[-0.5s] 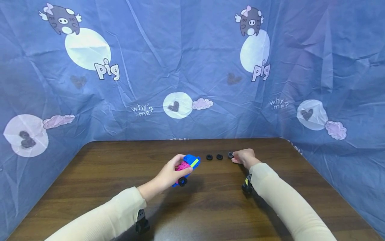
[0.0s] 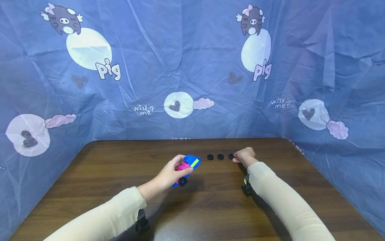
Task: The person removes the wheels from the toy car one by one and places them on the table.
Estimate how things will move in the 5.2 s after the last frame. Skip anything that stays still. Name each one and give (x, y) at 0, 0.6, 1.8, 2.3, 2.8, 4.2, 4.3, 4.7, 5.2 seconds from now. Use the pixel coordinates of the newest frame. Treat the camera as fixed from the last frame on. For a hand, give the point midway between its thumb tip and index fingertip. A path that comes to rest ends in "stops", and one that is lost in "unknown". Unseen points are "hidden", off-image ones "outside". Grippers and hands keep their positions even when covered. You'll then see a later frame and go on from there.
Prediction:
blue and pink toy block car: (187, 167) (188, 169) (189, 164) (191, 163) (190, 161) (190, 158) stops
small black toy wheel: (183, 181) (183, 183) (185, 177) (188, 174) (187, 172) (189, 170) (189, 170) (189, 170) (191, 167)
left hand: (190, 162) (190, 164) (190, 159) (190, 154) stops
right hand: (234, 153) (234, 153) (224, 150) (214, 155) (195, 167) (186, 173) (185, 173) (187, 170) (191, 165)

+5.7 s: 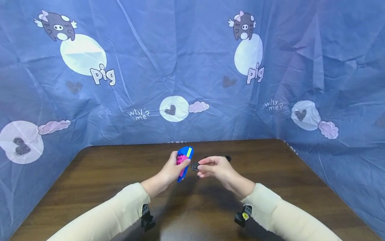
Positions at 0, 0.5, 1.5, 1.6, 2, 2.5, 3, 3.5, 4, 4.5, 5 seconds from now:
small black toy wheel: (196, 167) (214, 158) (232, 149) (233, 149) (237, 155) (240, 157) stops
right hand: (196, 164) (214, 156) (231, 147) (232, 148) (235, 152) (239, 155) (240, 156) (240, 155) (237, 149) (225, 147) (204, 145)

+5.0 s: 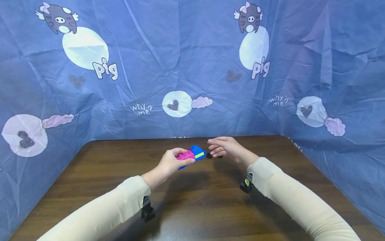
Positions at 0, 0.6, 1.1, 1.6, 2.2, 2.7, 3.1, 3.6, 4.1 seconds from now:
blue and pink toy block car: (191, 156) (191, 157) (188, 153) (186, 152) (183, 152) (185, 158) stops
left hand: (190, 155) (190, 155) (185, 151) (176, 150) (174, 151) (176, 156) (176, 158) (175, 159) (173, 150)
right hand: (207, 141) (196, 149) (195, 145) (193, 145) (190, 148) (191, 152) (191, 156) (191, 155) (199, 149)

